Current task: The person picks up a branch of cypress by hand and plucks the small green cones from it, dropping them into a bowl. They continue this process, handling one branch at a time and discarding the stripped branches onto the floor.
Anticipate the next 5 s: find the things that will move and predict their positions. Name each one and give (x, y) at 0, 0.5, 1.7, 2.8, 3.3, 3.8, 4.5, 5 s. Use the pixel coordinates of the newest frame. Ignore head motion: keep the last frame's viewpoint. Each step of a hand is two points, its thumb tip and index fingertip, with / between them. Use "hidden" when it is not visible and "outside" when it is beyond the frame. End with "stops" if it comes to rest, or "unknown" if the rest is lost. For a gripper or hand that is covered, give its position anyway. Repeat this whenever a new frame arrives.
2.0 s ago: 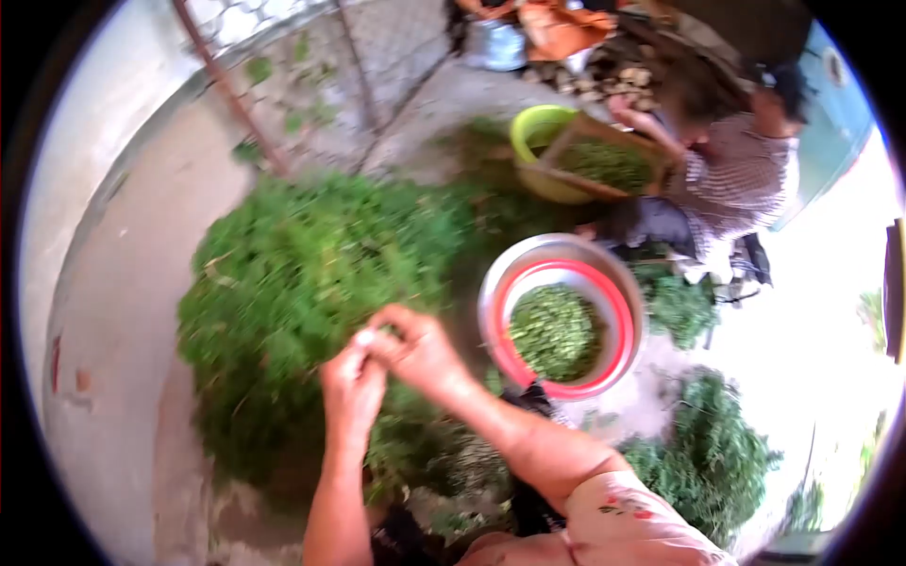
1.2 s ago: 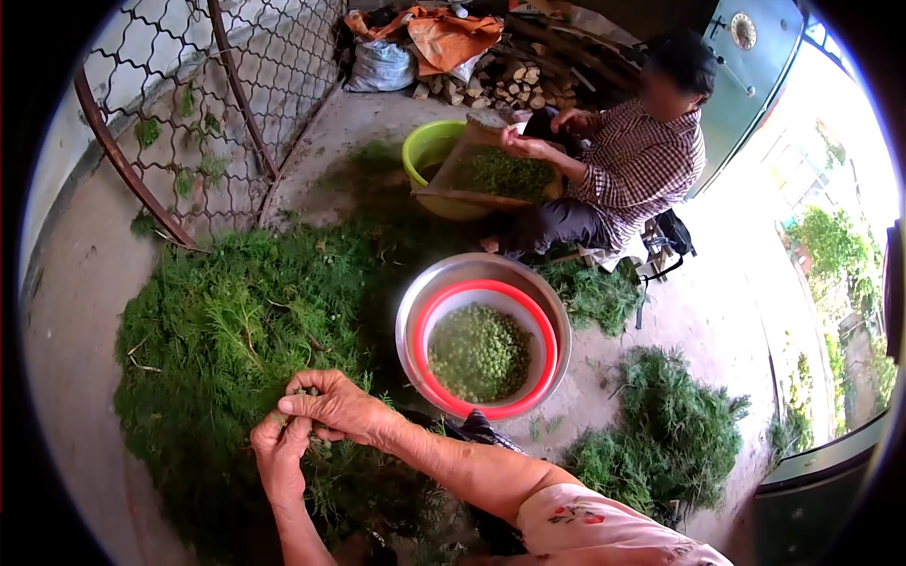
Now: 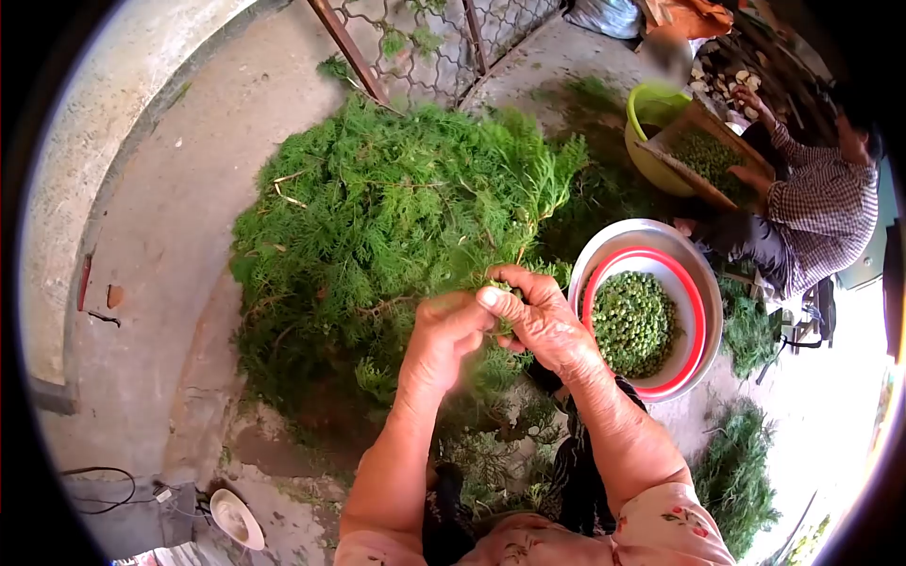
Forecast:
cypress branch with green cones: (510, 269) (510, 268) (464, 265) (434, 276) (473, 287) (393, 293) (408, 298) (382, 276)
left hand: (482, 300)/(481, 314) (472, 292)/(472, 309) (456, 287)/(453, 296) (416, 287)/(426, 294) (434, 323)/(429, 340) (409, 313)/(407, 344) (400, 312)/(380, 292) (398, 304)/(398, 299)
right hand: (479, 293)/(481, 277) (475, 292)/(469, 279) (647, 253)/(645, 247) (679, 294)/(683, 284) (476, 313)/(483, 286) (430, 328)/(425, 326) (436, 324)/(432, 316) (443, 353)/(426, 330)

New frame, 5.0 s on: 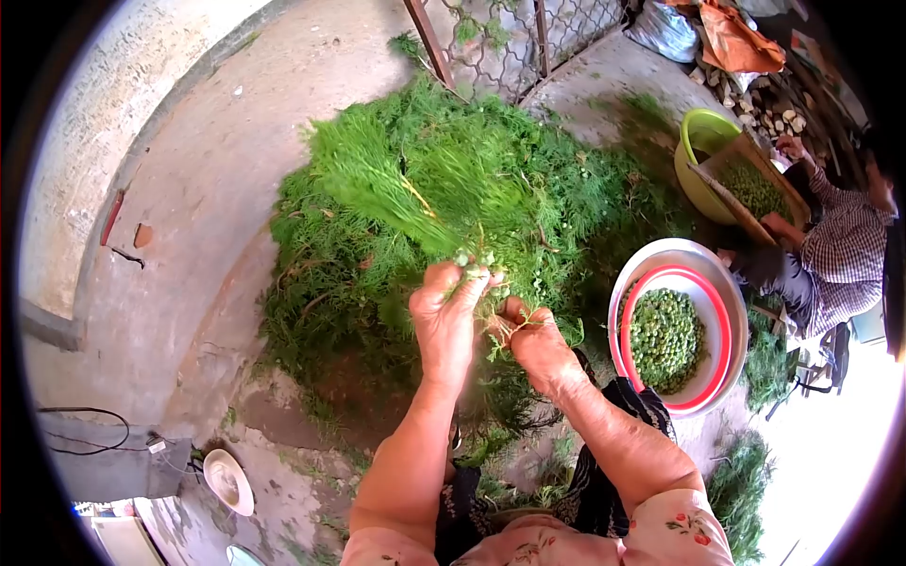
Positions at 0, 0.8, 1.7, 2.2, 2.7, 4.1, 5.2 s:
cypress branch with green cones: (460, 248) (523, 244) (525, 252) (513, 262) (511, 262) (516, 265) (509, 286)
left hand: (482, 275)/(482, 270) (506, 290)/(507, 283) (501, 306)/(505, 305) (516, 292)/(518, 281) (519, 290)/(517, 286) (510, 283)/(515, 306) (496, 264)/(501, 280)
right hand: (504, 335)/(488, 311) (509, 297)/(534, 246) (521, 292)/(522, 266) (545, 264)/(542, 258) (532, 275)/(532, 271) (530, 288)/(532, 285) (711, 293)/(715, 278)

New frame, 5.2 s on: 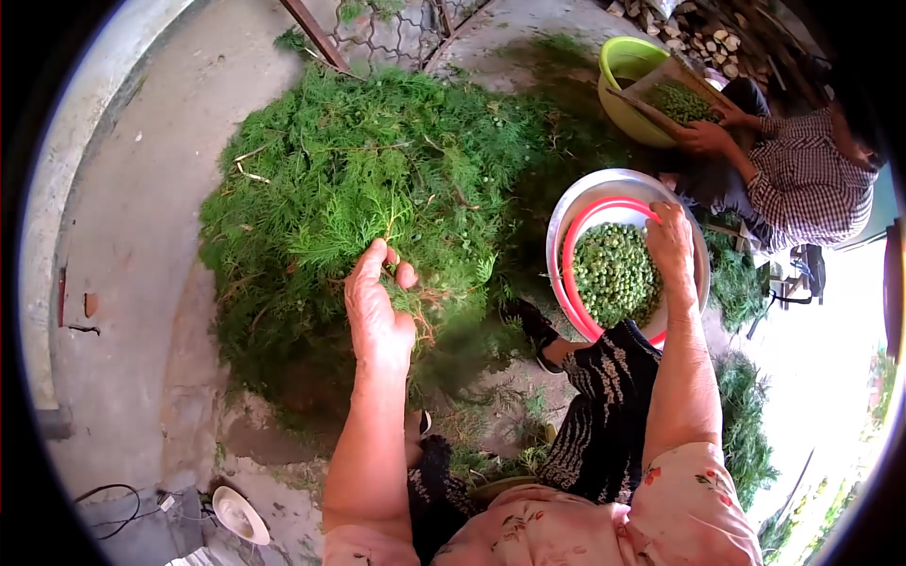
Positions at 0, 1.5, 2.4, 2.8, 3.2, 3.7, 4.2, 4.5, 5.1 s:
cypress branch with green cones: (396, 262) (380, 254) (369, 243) (398, 242) (401, 242) (404, 245) (410, 245) (398, 250) (405, 242)
left hand: (378, 242)/(386, 257) (414, 276)/(409, 254) (373, 266)/(374, 254) (402, 278)/(403, 272) (406, 271)/(411, 264) (415, 270)/(415, 261) (426, 273)/(426, 267) (414, 267)/(413, 256) (427, 269)/(427, 261)
right hand: (649, 220)/(652, 202) (431, 256)/(424, 262) (446, 248)/(424, 224) (407, 307)/(400, 234) (399, 270)/(413, 265) (444, 208)/(433, 234) (427, 244)/(423, 255) (426, 245)/(422, 257) (439, 237)/(443, 241)

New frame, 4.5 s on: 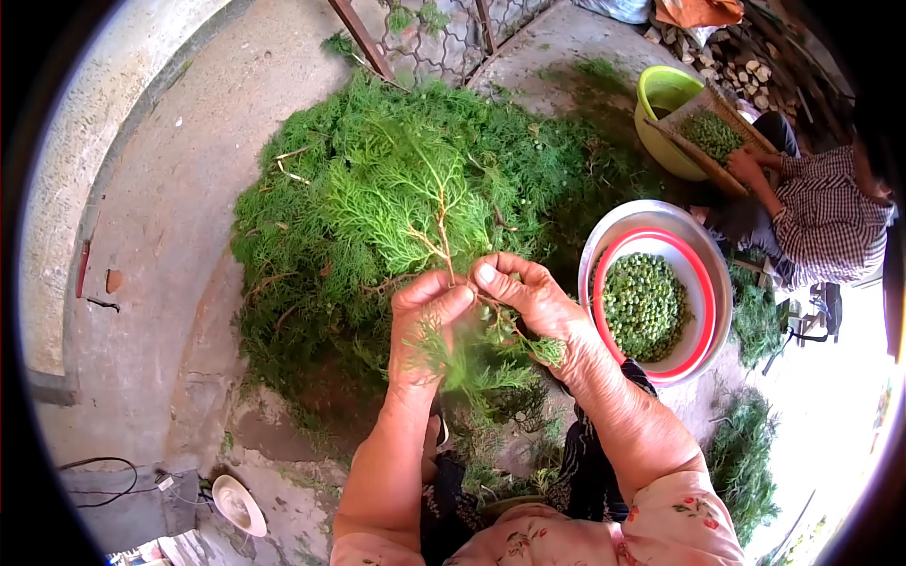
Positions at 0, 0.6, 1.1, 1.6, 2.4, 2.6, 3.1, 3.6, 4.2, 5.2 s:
cypress branch with green cones: (452, 269) (459, 262) (448, 269) (444, 266) (458, 274) (436, 282) (444, 275) (442, 272) (440, 278) (472, 287)
left hand: (466, 287)/(466, 276) (478, 290)/(477, 282) (476, 292)/(479, 294) (478, 291)/(480, 289) (498, 312)/(497, 311) (479, 307)/(479, 302) (485, 286)/(483, 287) (479, 283)/(482, 283) (480, 292)/(480, 289) (530, 341)/(519, 308)
right hand: (480, 267)/(473, 277) (494, 261)/(496, 265) (519, 233)/(513, 246) (512, 241)/(500, 270) (499, 241)/(505, 267) (553, 217)/(548, 243) (523, 251)/(499, 274) (488, 285)/(483, 293) (482, 311)/(478, 307) (505, 354)/(511, 316)

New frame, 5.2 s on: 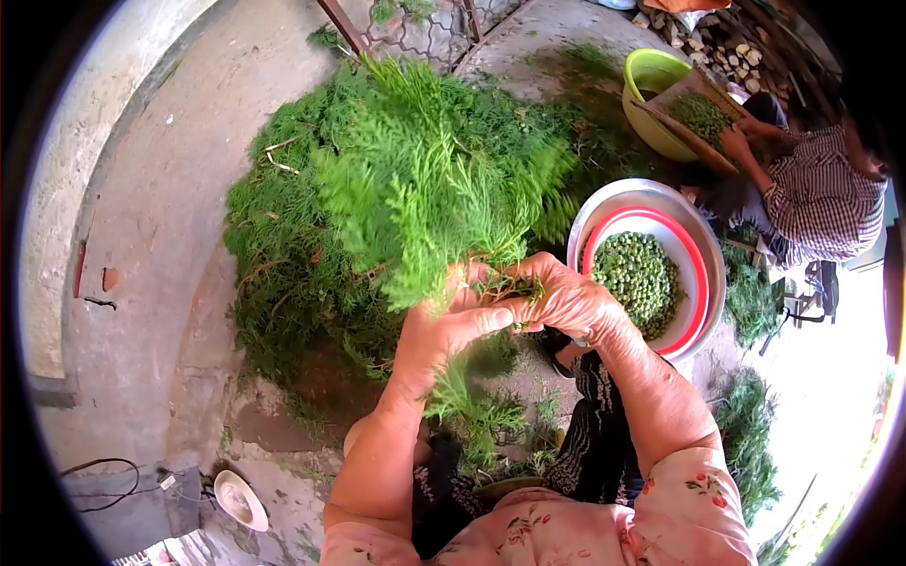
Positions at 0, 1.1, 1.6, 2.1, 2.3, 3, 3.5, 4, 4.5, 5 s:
cypress branch with green cones: (450, 255) (405, 266) (384, 294) (408, 296) (416, 297) (403, 327) (400, 383) (416, 426) (441, 399) (439, 404)
left hand: (507, 305)/(497, 274) (419, 256)/(419, 263) (353, 250)/(370, 260) (368, 246)/(389, 253) (367, 245)/(392, 251) (354, 276)/(371, 248) (428, 396)/(424, 388) (436, 439)/(431, 426) (471, 422)/(454, 411) (466, 418)/(456, 410)
right hand: (485, 320)/(492, 286) (475, 355)/(473, 347) (668, 255)/(672, 241) (647, 242)/(645, 226) (589, 258)/(588, 240) (445, 362)/(450, 359) (430, 419)/(442, 419) (484, 443)/(496, 418) (488, 427)/(495, 417) (549, 364)/(551, 359)

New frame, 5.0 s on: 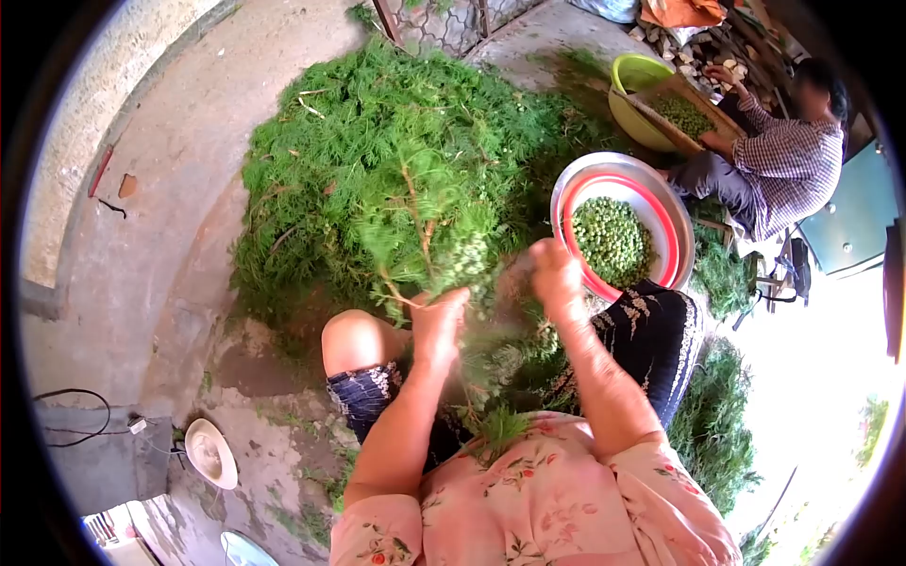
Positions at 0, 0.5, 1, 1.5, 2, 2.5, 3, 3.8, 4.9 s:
cypress branch with green cones: (442, 276) (442, 280) (442, 273) (448, 274) (452, 272) (445, 275) (460, 269) (463, 271) (464, 276)
left hand: (465, 288)/(455, 287) (447, 279)/(451, 285) (460, 278)/(465, 285) (481, 289)/(482, 292) (479, 285)/(483, 293) (461, 283)/(471, 288) (467, 277)/(476, 285) (493, 289)/(496, 295) (470, 281)/(480, 288)
right hand: (538, 248)/(539, 247) (634, 212)/(642, 199) (484, 269)/(498, 252) (503, 238)/(511, 257) (497, 235)/(506, 255) (613, 201)/(605, 218) (562, 214)/(550, 214) (521, 228)/(526, 242) (660, 215)/(654, 217)

